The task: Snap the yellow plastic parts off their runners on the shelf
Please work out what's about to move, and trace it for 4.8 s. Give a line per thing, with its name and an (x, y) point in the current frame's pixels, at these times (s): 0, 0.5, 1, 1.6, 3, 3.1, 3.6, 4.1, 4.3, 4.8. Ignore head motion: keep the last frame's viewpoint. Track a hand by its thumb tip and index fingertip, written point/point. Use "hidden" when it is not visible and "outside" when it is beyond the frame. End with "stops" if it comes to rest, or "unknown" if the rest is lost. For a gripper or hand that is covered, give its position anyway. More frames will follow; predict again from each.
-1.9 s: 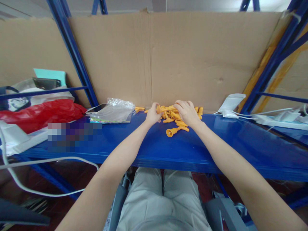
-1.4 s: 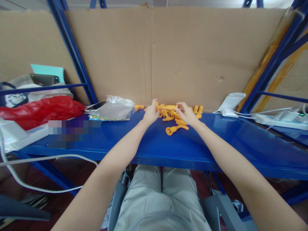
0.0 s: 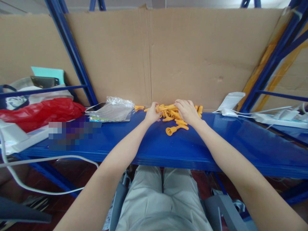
yellow plastic socket piece: (172, 107) (172, 108) (177, 105) (209, 111) (201, 109) stops
yellow Y-shaped plastic stem: (158, 108) (157, 106) (153, 108) (152, 108) (153, 108) (154, 108) (163, 108) (174, 102) (173, 103) (168, 114)
left hand: (161, 113)/(159, 105) (157, 109)/(156, 100) (154, 111)/(152, 103) (154, 111)/(152, 103) (155, 112)/(153, 104) (155, 112)/(155, 104) (160, 113)/(165, 103) (173, 113)/(173, 115) (174, 116)/(172, 117) (167, 116)/(168, 119)
right hand: (179, 109)/(171, 106) (175, 112)/(171, 107) (182, 108)/(176, 104) (205, 114)/(208, 112) unknown

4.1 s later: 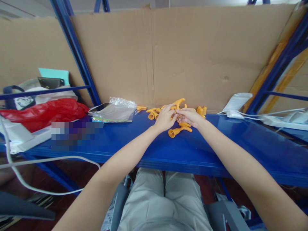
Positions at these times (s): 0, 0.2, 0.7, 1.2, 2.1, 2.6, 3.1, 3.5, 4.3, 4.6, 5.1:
yellow Y-shaped plastic stem: (178, 103) (177, 104) (171, 116) (172, 116) (142, 104) (144, 107) (144, 107) (141, 108) stops
yellow plastic socket piece: (173, 133) (173, 133) (173, 133) (173, 133) (173, 133) (173, 133) (173, 133) (174, 133) (173, 118) (172, 117) (180, 112)
yellow Y-shaped plastic stem: (185, 128) (185, 128) (185, 128) (185, 128) hidden hidden hidden (185, 126) (183, 127) (177, 121) (167, 112)
left hand: (176, 115)/(176, 116) (177, 117)/(175, 118) (169, 118)/(171, 120) (171, 116)/(171, 120) (142, 109)/(138, 109) (141, 110)/(138, 110) (144, 110)/(142, 110) (157, 100)/(153, 95) (170, 118)/(175, 116) (171, 119)/(174, 117) (168, 114)/(169, 110)
right hand: (173, 110)/(175, 112) (172, 111)/(175, 114) (170, 113)/(173, 118) (172, 112)/(172, 117) (170, 121)/(166, 122) (170, 122)/(166, 124) (171, 121)/(168, 124) (186, 128)/(179, 128) (178, 118)/(172, 118) (177, 119)/(171, 119) (179, 115)/(178, 110)

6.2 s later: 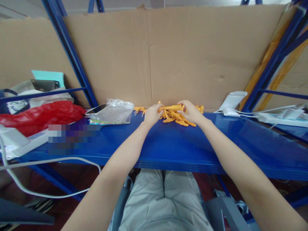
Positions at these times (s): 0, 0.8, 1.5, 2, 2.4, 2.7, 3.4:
left hand: (161, 110)/(163, 107) (162, 110)/(163, 107) (161, 109)/(163, 105) (159, 107)/(162, 100) (159, 108)/(161, 98) (160, 110)/(161, 100) (158, 110)/(159, 100)
right hand: (177, 111)/(176, 106) (176, 108)/(178, 108) (176, 103)/(179, 108) (174, 105)/(179, 109) (174, 110)/(178, 107) (176, 114)/(177, 108) (180, 114)/(177, 109)

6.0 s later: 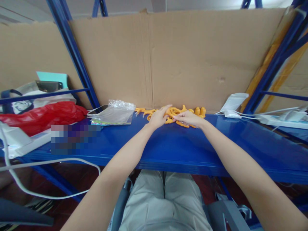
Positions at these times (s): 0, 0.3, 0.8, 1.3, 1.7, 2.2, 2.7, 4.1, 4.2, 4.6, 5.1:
yellow Y-shaped plastic stem: (170, 111) (177, 104) (179, 107) (157, 93) (144, 109) (140, 109) stops
yellow plastic socket piece: hidden hidden hidden hidden hidden hidden hidden (178, 103) (175, 108) (173, 114) (173, 114)
yellow Y-shaped plastic stem: hidden hidden hidden hidden hidden hidden hidden (166, 107) (165, 112) (163, 116) (163, 115)
left hand: (165, 115)/(171, 106) (171, 112)/(172, 106) (181, 120)/(178, 124) (159, 97)/(158, 102) (146, 112)/(145, 114) (146, 114)/(145, 111) (149, 114)/(154, 113) (166, 109)/(166, 108) (165, 113)/(165, 112) (162, 118)/(163, 117) (163, 118)/(163, 117)
right hand: (171, 115)/(175, 122) (172, 109)/(178, 117) (172, 110)/(179, 118) (177, 116)/(174, 114) (175, 125)/(173, 121) (175, 125)/(173, 121) (175, 125)/(173, 121) (181, 113)/(179, 114) (180, 114)/(178, 116) (182, 113)/(180, 115) (183, 120)/(178, 114)

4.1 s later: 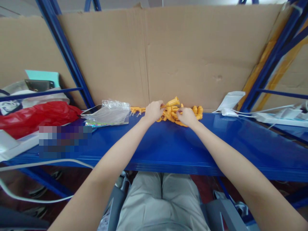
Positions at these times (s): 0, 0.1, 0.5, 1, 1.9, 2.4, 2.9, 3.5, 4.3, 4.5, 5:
yellow plastic socket piece: (174, 102) (172, 107) (169, 114) (170, 114) (169, 111) (170, 108) (173, 106) (172, 105) (171, 106) (171, 109) (191, 101)
yellow Y-shaped plastic stem: (163, 107) (162, 111) (159, 115) (160, 115) (158, 109) (157, 107) (157, 107) (156, 106) (155, 106) (156, 107) (153, 107)
left hand: (162, 109)/(162, 108) (162, 112)/(162, 111) (159, 117)/(160, 117) (160, 118)/(160, 117) (158, 110)/(160, 110) (157, 110)/(158, 100) (159, 110)/(159, 100) (157, 110)/(157, 100) (156, 110)/(155, 99) (157, 110)/(156, 100) (152, 110)/(152, 100)
right hand: (177, 112)/(175, 114) (177, 114)/(175, 116) (178, 112)/(177, 114) (180, 120)/(175, 114) (170, 107)/(171, 111) (172, 106)/(173, 105) (175, 108)/(175, 103) (173, 108)/(172, 102) (173, 109)/(173, 103) (173, 108)/(172, 106) (190, 105)/(190, 100)

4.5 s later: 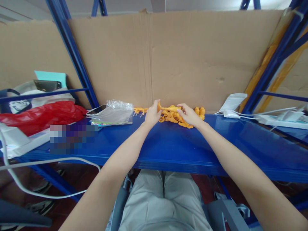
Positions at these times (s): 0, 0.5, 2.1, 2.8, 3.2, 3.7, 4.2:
yellow plastic socket piece: (175, 109) (194, 102) hidden (207, 114) stops
yellow Y-shaped plastic stem: (160, 107) (156, 107) (160, 109) (171, 106) (178, 104) (174, 102) (148, 100)
left hand: (160, 111)/(160, 101) (156, 110)/(156, 100) (160, 112)/(160, 102) (167, 110)/(171, 99) (179, 120)/(177, 118) (172, 111)/(173, 112) (150, 105)/(149, 106)
right hand: (176, 109)/(175, 107) (193, 106)/(192, 101) unknown

